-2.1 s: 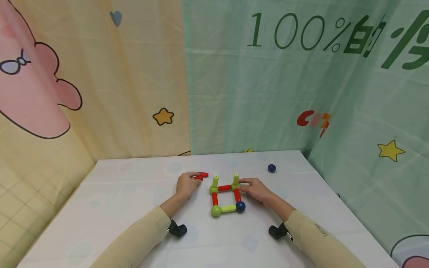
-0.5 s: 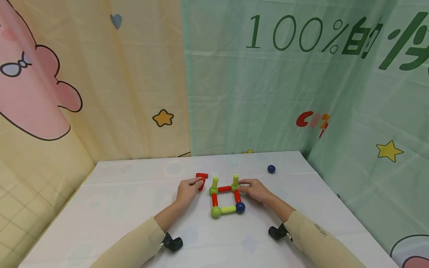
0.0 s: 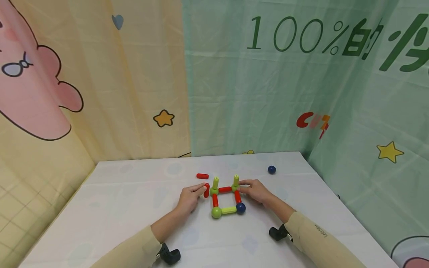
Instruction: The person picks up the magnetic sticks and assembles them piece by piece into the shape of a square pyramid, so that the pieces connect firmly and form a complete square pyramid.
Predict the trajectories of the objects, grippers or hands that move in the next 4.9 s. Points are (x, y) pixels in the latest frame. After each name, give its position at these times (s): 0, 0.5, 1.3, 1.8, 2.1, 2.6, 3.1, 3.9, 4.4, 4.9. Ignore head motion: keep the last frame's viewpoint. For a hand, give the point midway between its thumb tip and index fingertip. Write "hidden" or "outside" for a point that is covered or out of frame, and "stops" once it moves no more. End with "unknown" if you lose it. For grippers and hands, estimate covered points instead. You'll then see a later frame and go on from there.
red magnetic stick: (206, 191) (214, 197) (216, 202) (216, 202) (214, 198) (211, 190) (214, 184) stops
left hand: (204, 187) (212, 193) (215, 201) (216, 211) (211, 207) (206, 197) (209, 190) (210, 188) (210, 187) (204, 179)
right hand: (236, 188) (236, 188) (237, 188) (236, 188) (237, 193) (242, 203) (240, 211) (237, 189) (233, 189) (233, 189)

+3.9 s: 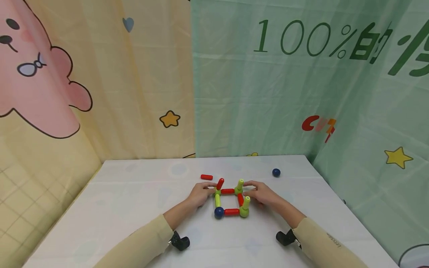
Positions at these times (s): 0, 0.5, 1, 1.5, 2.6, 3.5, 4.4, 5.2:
red magnetic stick: (206, 177) (206, 177) (206, 177) (207, 176) (208, 177) (210, 181) (212, 189) (218, 200)
left hand: (215, 189) (214, 188) (209, 180) (209, 177) (210, 179) (210, 178) (210, 186) (217, 196)

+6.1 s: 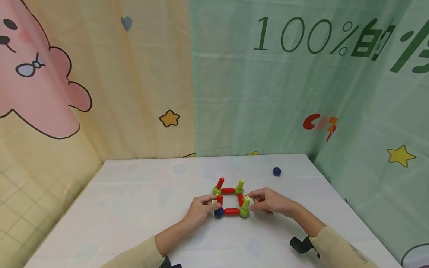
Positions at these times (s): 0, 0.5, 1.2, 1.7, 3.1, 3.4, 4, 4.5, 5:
left hand: (219, 202) (222, 200) (223, 201) (223, 200) (219, 188) (220, 189) (220, 191) (220, 190) (214, 196)
right hand: (246, 205) (239, 203) (236, 200) (238, 201) (234, 189) (232, 190) (232, 191) (232, 191) (240, 187)

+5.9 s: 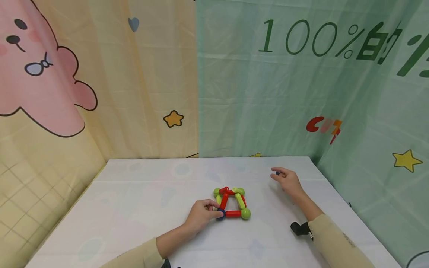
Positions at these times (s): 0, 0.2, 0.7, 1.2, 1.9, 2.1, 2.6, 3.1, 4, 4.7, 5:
dark blue magnetic ball: (280, 173) (280, 173) (280, 174) (280, 174) (279, 175) (279, 176) (269, 175) (259, 175) (238, 184) (235, 189) (235, 190)
right hand: (271, 173) (275, 170) (280, 171) (280, 173) (279, 174) (278, 176) (270, 174) (258, 175) (236, 184) (233, 189) (233, 189)

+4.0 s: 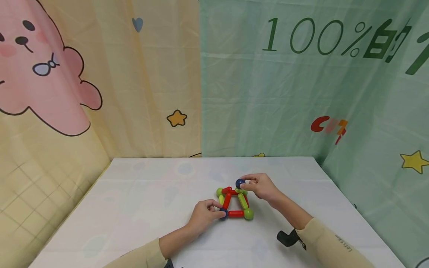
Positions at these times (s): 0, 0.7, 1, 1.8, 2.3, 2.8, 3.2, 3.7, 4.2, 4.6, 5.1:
dark blue magnetic ball: (241, 184) (238, 189) (238, 189) (237, 190) (236, 191) stops
left hand: (223, 213) (223, 213) (223, 213) (226, 205) (227, 206) (227, 207) (228, 207) (228, 207) (228, 208) (227, 207) (225, 193)
right hand: (239, 184) (236, 189) (235, 189) (235, 190) (233, 191) (235, 188) (236, 193) (235, 193) (236, 193) (237, 195) (235, 191)

